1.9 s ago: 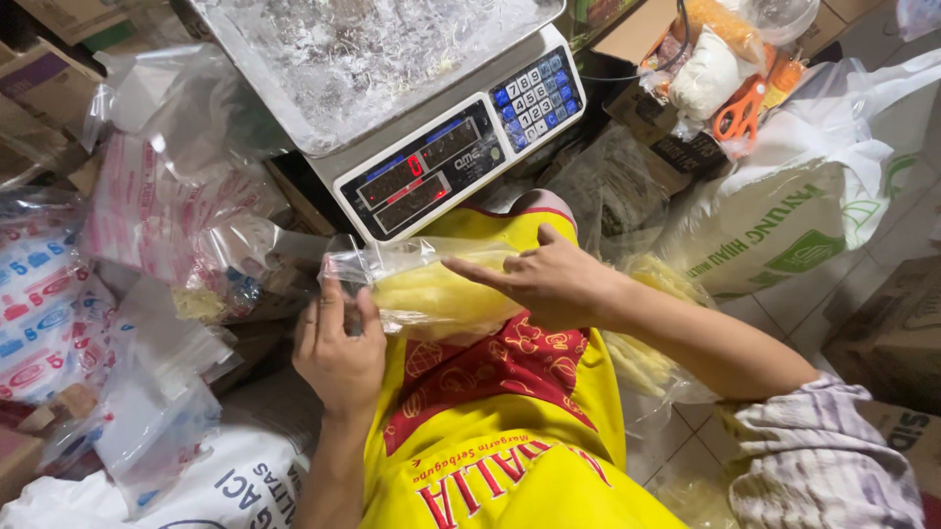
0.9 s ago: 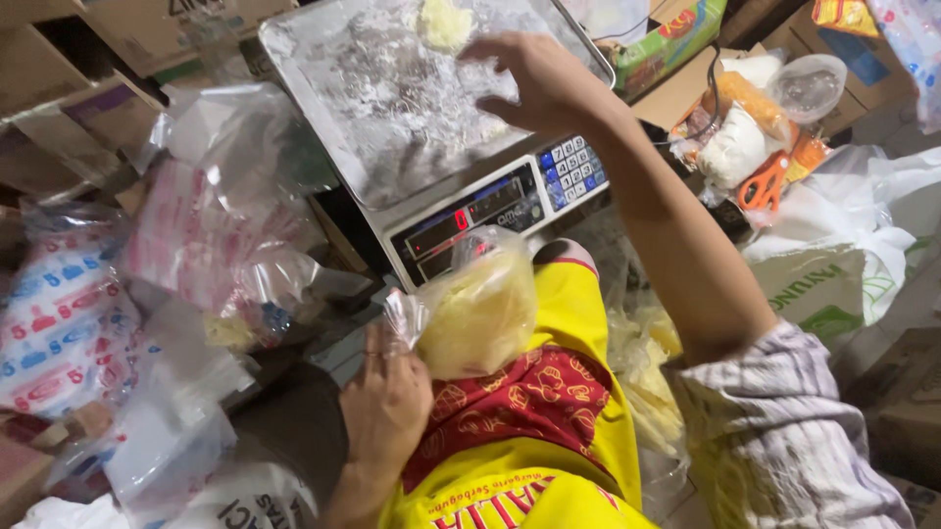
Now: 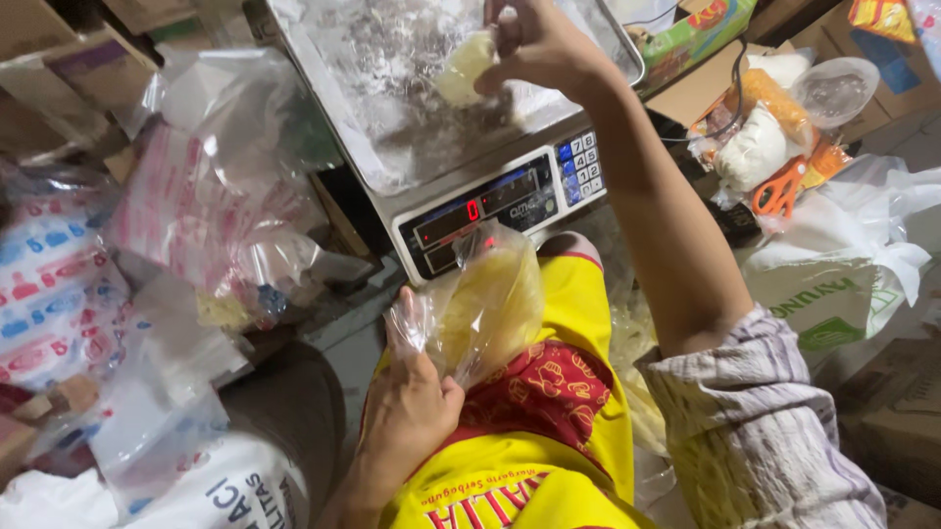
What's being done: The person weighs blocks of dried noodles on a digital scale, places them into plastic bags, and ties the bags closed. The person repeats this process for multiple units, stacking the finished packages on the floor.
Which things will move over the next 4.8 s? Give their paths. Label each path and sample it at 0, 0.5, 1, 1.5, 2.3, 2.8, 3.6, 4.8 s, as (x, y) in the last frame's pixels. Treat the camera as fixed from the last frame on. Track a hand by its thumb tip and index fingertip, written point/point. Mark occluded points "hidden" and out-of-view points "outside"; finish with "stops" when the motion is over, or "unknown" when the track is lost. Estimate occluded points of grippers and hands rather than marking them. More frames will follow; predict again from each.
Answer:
clear plastic bag of dried noodles: (482, 306) (476, 322) (480, 304) (489, 305) (526, 330) (517, 337) (506, 324) (496, 339)
left hand: (445, 379)/(399, 299) (449, 374)/(398, 299) (415, 340)/(405, 339) (399, 335)/(410, 327) (543, 326)/(550, 274) (502, 310)/(518, 249) (506, 297)/(488, 294) (485, 304)/(478, 343)
right hand: (477, 96)/(475, 34) (488, 332)/(466, 298) (563, 296)/(571, 287) (601, 295)/(587, 286) (528, 320)/(490, 297) (528, 308)/(518, 295) (519, 314)/(523, 307) (560, 316)/(557, 342)

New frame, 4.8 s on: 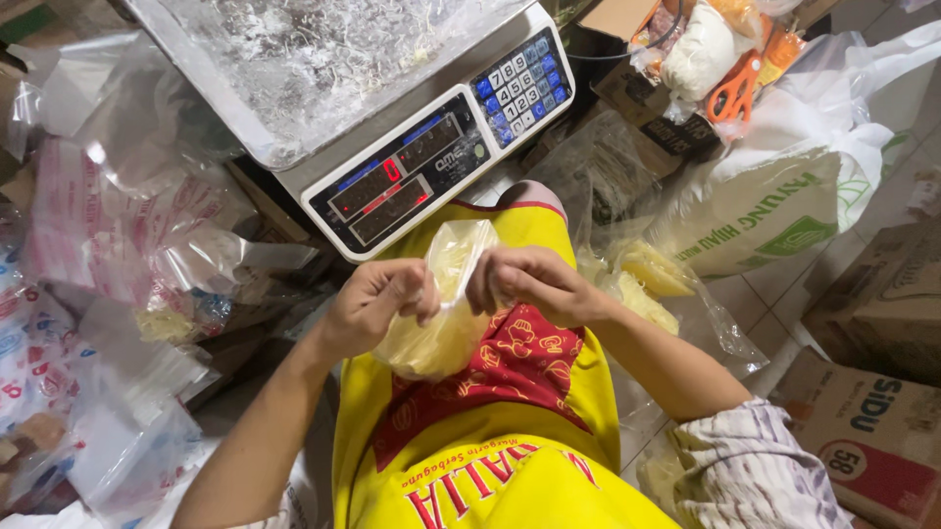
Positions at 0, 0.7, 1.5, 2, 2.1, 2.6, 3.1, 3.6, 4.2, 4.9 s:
clear plastic bag of dried noodles: (438, 306) (422, 313) (428, 280) (434, 258) (434, 258) (427, 284) (433, 260) (442, 273) (445, 261) (439, 282)
left hand: (420, 272)/(422, 313) (396, 290)/(382, 322) (409, 264)/(394, 245) (435, 259)/(424, 236) (448, 267)/(442, 240) (403, 254)/(400, 246) (436, 318)/(444, 307) (432, 292)/(432, 277) (423, 278)/(426, 258) (430, 267)/(432, 249)
right hand: (500, 273)/(503, 299) (483, 282)/(493, 307) (427, 284)/(417, 264) (417, 290)/(407, 282) (420, 295)/(416, 286) (429, 250)/(412, 249) (436, 253)/(426, 270) (449, 288)/(443, 289) (436, 271)/(437, 254) (447, 265)/(445, 256)

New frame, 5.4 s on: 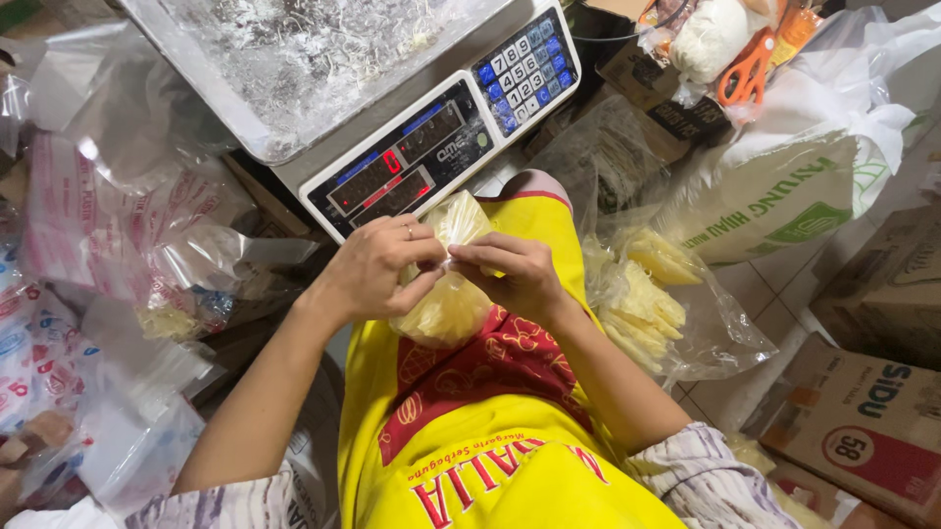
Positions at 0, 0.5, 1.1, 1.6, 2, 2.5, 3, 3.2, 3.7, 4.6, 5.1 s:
clear plastic bag of dried noodles: (447, 276) (444, 275) (433, 286) (551, 298) (673, 434) (624, 512) (584, 475) (637, 510) outside stops
left hand: (436, 274)/(438, 259) (425, 267)/(417, 267) (432, 274)/(429, 272) (640, 322)/(643, 316) (760, 492)/(813, 453) outside/(741, 518) outside/(760, 505) outside/(756, 510) outside (727, 497)/(738, 480) (703, 354)/(706, 344)
right hand: (457, 269)/(457, 253) (479, 265)/(499, 279) (490, 281)/(492, 304) (677, 357)/(660, 386) outside outside outside outside outside outside (737, 413)/(750, 412)

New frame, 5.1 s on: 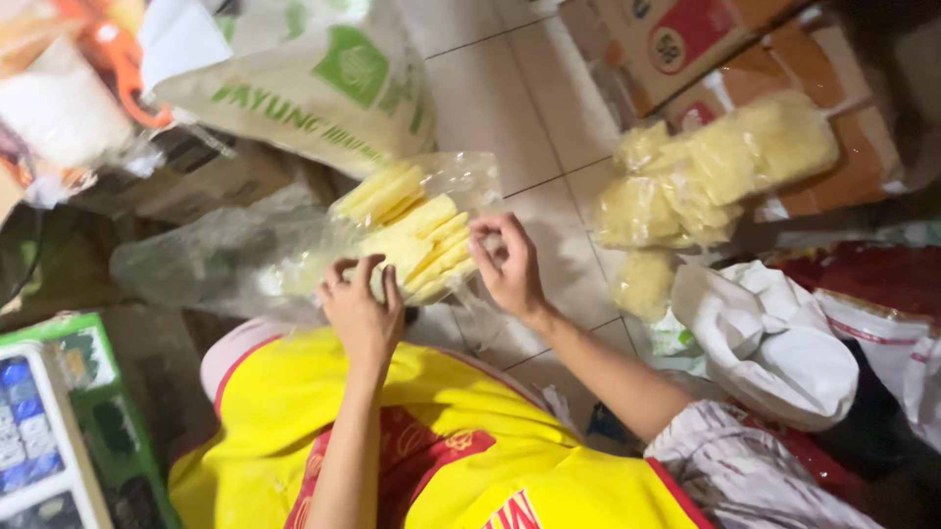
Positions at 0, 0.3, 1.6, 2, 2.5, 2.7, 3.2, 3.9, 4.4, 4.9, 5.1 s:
stack of dried noodle blocks: (426, 247) (426, 247) (426, 247) (426, 247) (426, 247) (426, 247) (414, 240) (411, 245) (412, 243) (358, 248) (328, 253)
left hand: (390, 269)/(382, 259) (372, 281)/(365, 270) (402, 319)/(395, 319) (405, 320)/(395, 319) (409, 314)/(395, 315) (411, 317)/(396, 315) (409, 318)/(401, 316) (409, 322)/(404, 319) (410, 323)/(400, 322) (346, 297)/(309, 274) (273, 311)/(245, 284)
right hand: (472, 246)/(476, 232) (409, 241)/(402, 216) (411, 241)/(392, 219) (414, 240)/(396, 218) (402, 219)/(382, 209) (411, 258)/(379, 225) (409, 239)/(383, 216) (417, 261)/(377, 224) (423, 263)/(371, 223) (415, 258)/(351, 202) (377, 269)/(309, 193)

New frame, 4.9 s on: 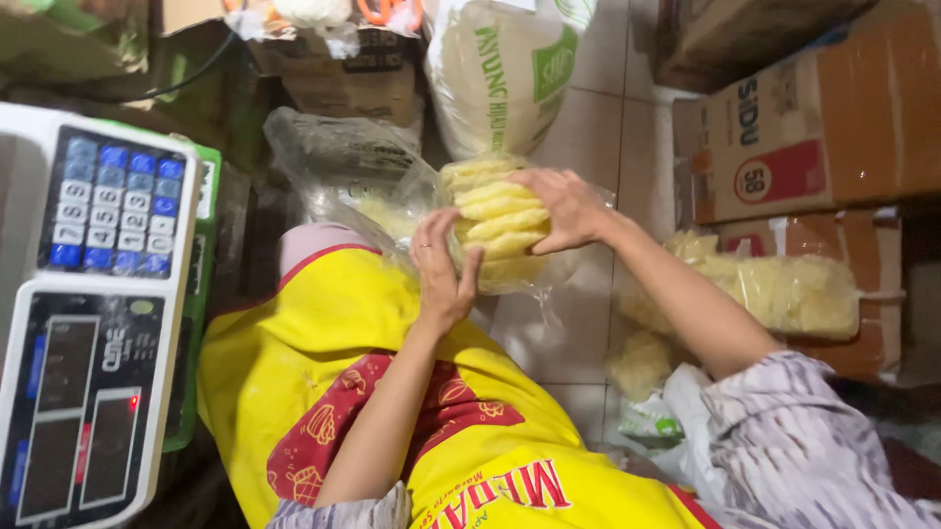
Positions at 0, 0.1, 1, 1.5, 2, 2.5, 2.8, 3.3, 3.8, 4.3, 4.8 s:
stack of dried noodle blocks: (503, 217) (494, 207) outside outside outside outside stops
left hand: (479, 253)/(454, 220) (426, 234)/(401, 203) outside outside outside outside outside outside unknown
right hand: (534, 250)/(510, 178) (524, 240)/(504, 152) outside outside outside outside outside outside outside outside outside

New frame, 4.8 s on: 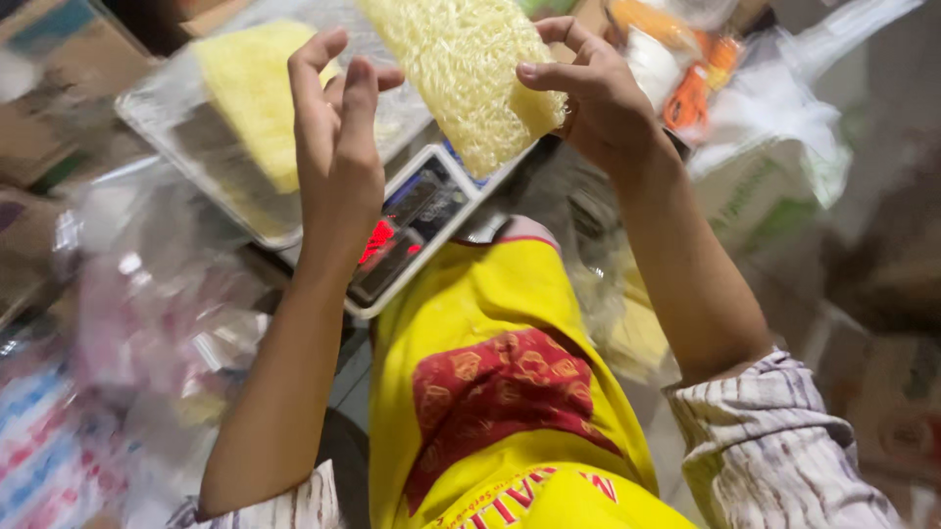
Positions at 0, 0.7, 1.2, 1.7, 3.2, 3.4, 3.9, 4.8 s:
dried noodle block: (468, 71) (800, 262) (720, 273) (729, 261) stops
dried noodle block: hidden (664, 329) (664, 329) (664, 329) (686, 333) (677, 334) (662, 333) (684, 313)
left hand: (355, 80)/(348, 51) (679, 256)/(667, 239) (659, 282)/(653, 267) (640, 281)/(636, 269) (693, 334)/(671, 316) (684, 328)/(662, 308) (665, 318)/(641, 300) (694, 315)/(668, 290)
right hand: (528, 72)/(531, 38) (763, 313)/(756, 274) (689, 335)/(676, 306) (674, 301)/(673, 277) (725, 342)/(716, 327) (713, 337)/(707, 325) (691, 333)/(707, 332) (701, 320)/(701, 303)

